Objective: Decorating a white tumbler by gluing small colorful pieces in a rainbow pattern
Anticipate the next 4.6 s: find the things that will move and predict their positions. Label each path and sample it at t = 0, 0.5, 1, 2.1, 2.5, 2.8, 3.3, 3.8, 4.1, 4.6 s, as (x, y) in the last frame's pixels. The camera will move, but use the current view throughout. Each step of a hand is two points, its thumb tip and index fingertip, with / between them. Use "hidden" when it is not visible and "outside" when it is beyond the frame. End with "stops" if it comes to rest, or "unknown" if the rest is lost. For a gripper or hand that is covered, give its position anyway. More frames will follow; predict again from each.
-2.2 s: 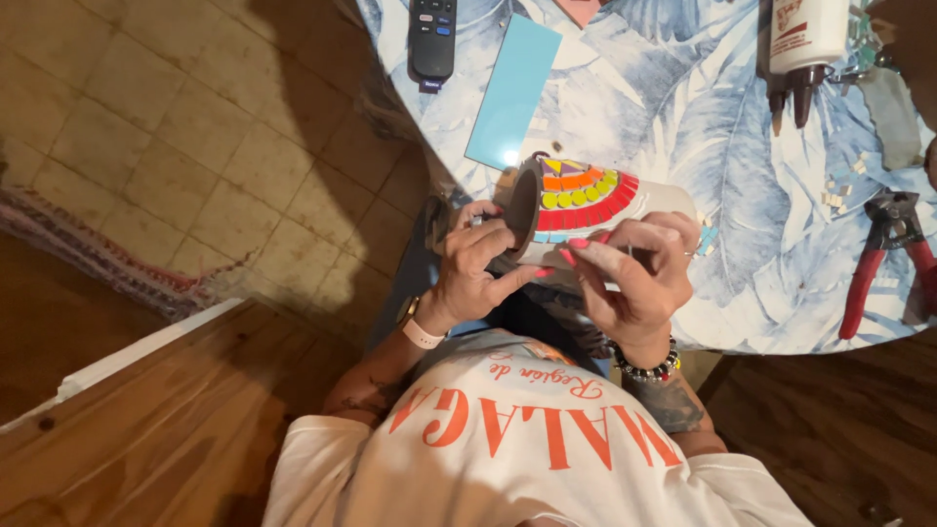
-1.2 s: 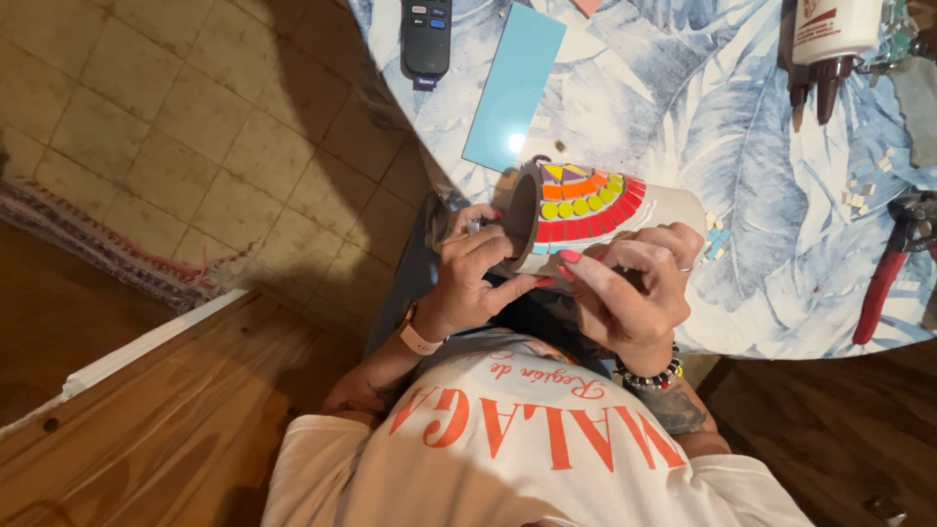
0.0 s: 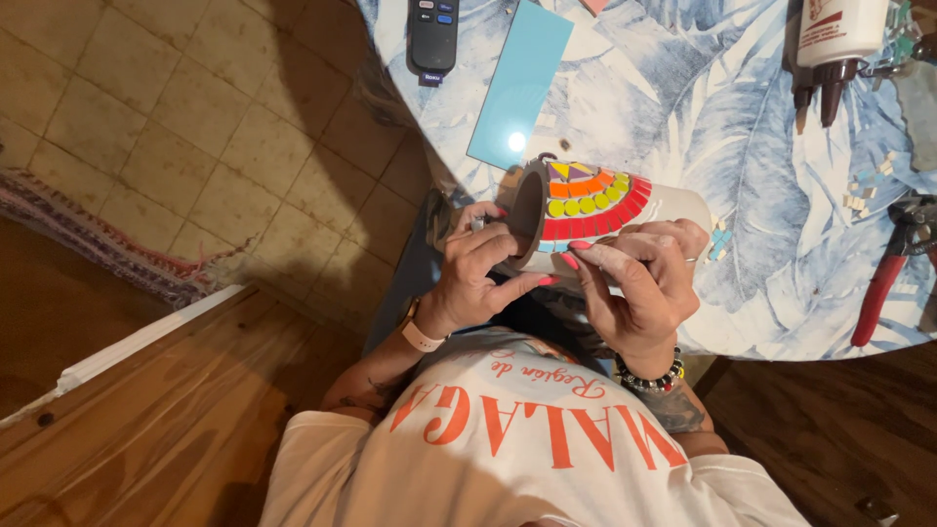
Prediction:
white tumbler with rainbow mosaic: (608, 224) (608, 224) (611, 228) (620, 226) (625, 242) (621, 242) (619, 239) (616, 223) stops
small light blue tile: hidden hidden hidden hidden hidden (768, 224) (788, 233) (659, 271) (601, 267) (583, 245)
right hand: (578, 245)/(585, 252) (576, 245)/(582, 255) (637, 292)/(628, 269) (695, 229)/(708, 218) (692, 237)/(699, 224) (785, 217)/(792, 206) (800, 243)/(812, 231) (660, 275)/(679, 272) (604, 273)/(608, 273) (595, 249)/(604, 244)

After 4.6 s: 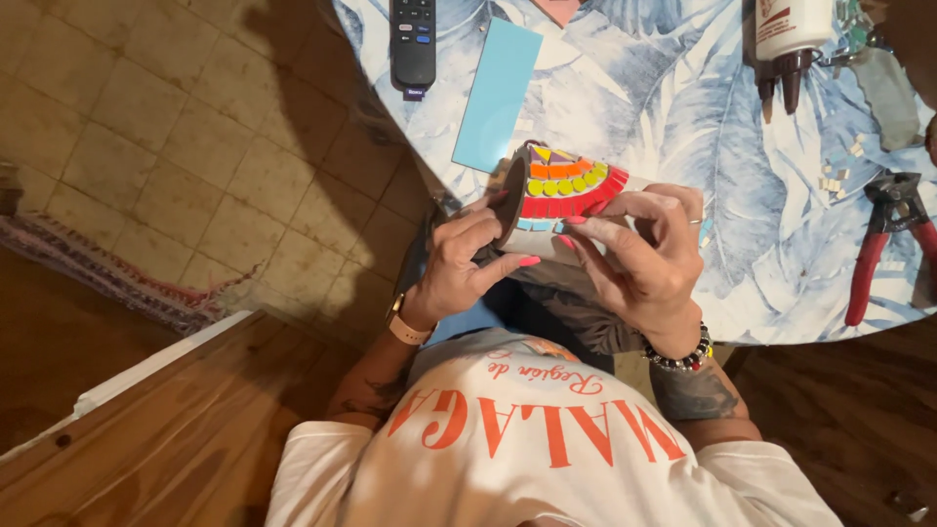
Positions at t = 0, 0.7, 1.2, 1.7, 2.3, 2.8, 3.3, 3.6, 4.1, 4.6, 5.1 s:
right hand: (571, 230)/(579, 225) (571, 229)/(577, 228) (570, 223)/(576, 228) (544, 238)/(560, 232) (542, 235)/(555, 232) (540, 234)/(554, 233) (538, 234)/(553, 233) (539, 235)/(553, 234) (562, 235)/(576, 227) stops

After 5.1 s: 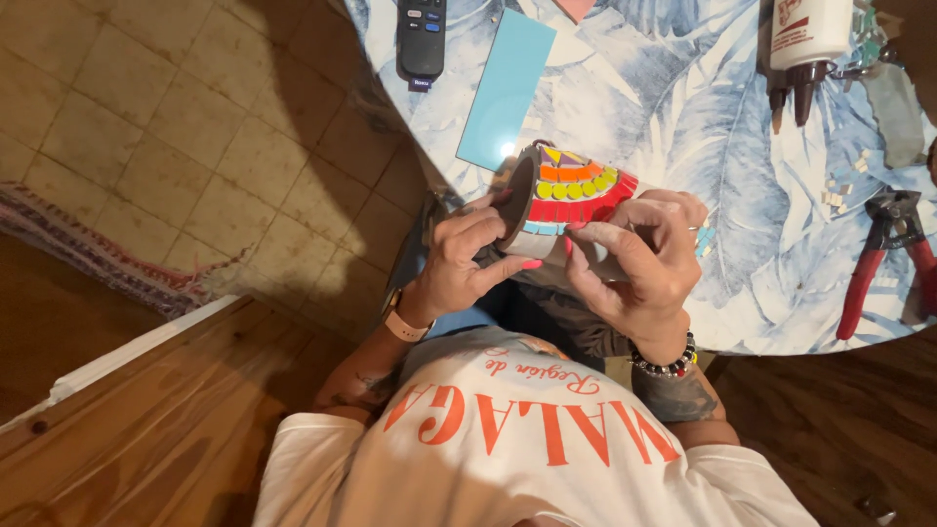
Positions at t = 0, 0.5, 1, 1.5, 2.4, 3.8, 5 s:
right hand: (570, 237)/(582, 237) (528, 249)/(576, 234) (526, 237)/(584, 241) (527, 235)/(581, 241) (549, 238)/(567, 239) (546, 234)/(564, 233) (568, 235)/(586, 231)

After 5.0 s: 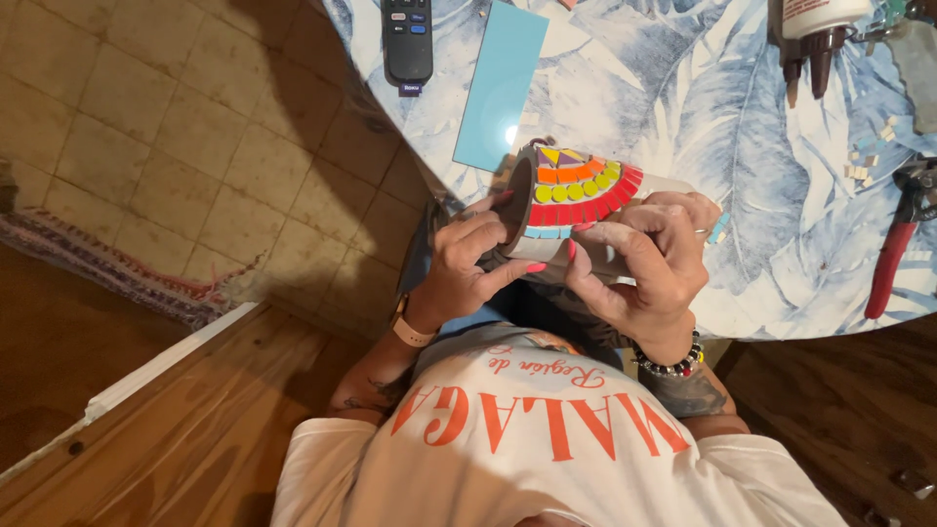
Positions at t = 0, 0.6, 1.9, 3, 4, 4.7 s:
small light blue tile: hidden hidden hidden hidden (773, 225) (624, 244)
right hand: (570, 239)/(588, 234) (577, 249)/(584, 249) (573, 245)/(574, 245) (769, 227)/(769, 213) (765, 220)/(776, 201) (637, 244)/(640, 239)

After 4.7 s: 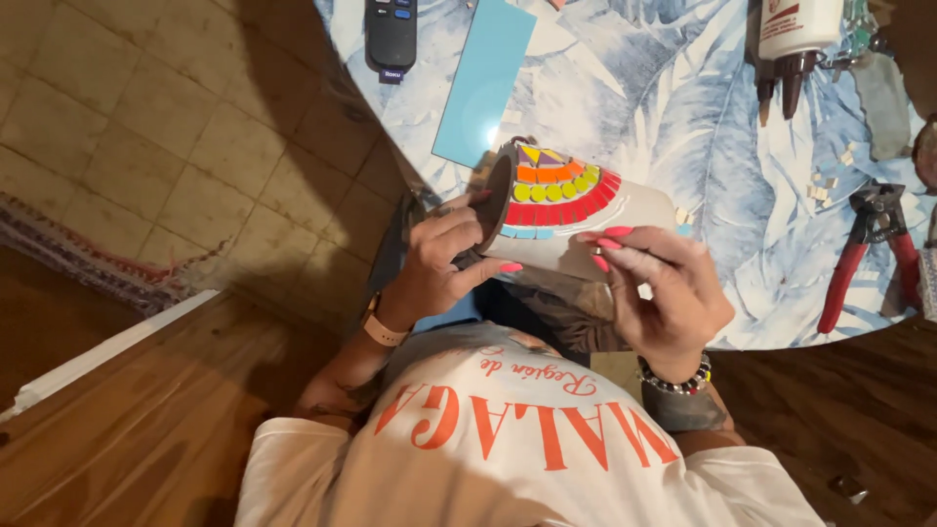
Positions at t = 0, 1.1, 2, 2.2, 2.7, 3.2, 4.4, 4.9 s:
small light blue tile: (597, 250) (562, 240) (559, 234) stops
right hand: (610, 251)/(613, 246) (579, 243)/(580, 243) (578, 235)/(579, 237) (577, 234)/(579, 237) (577, 231)/(581, 234) (574, 231)/(579, 234) (578, 247)/(568, 246) (576, 247)/(569, 246)

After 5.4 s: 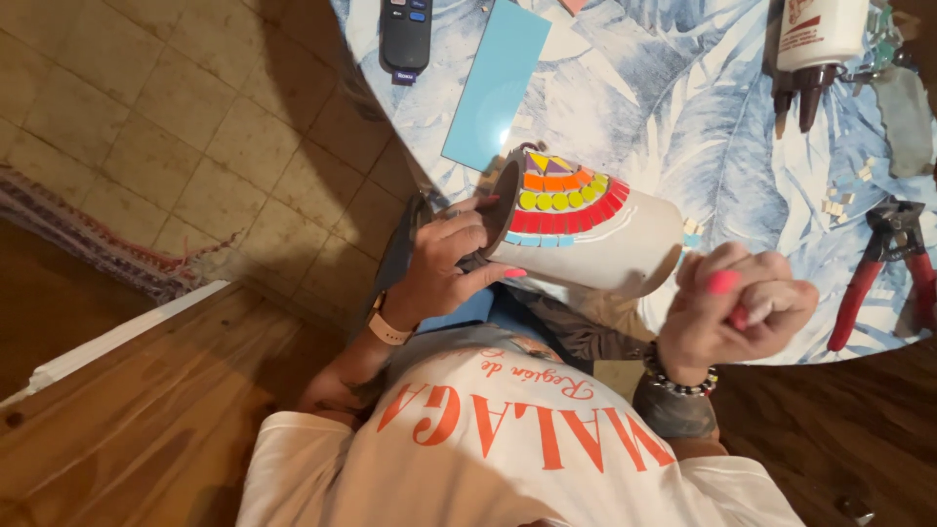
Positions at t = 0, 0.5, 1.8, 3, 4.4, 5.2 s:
white tumbler with rainbow mosaic: (586, 224) (592, 233) (598, 245) (592, 250) (584, 248) (584, 248)
small light blue tile: (549, 242) (546, 239) (550, 253) (541, 258) stops
small light blue tile: (567, 240) (564, 239) (567, 257) (558, 262) stops
small light blue tile: hidden hidden hidden (706, 275) (577, 271) (576, 271)
left hand: (519, 267)/(486, 251) (553, 298)/(513, 212) (563, 288)/(531, 223) (552, 291)/(521, 213) (551, 292)/(517, 208) (548, 295)/(518, 216)
right hand: (722, 270)/(745, 311) (836, 292)/(789, 292) (733, 266)/(739, 269) (713, 277)/(721, 280) (593, 269)/(594, 273) (591, 270)/(594, 277)

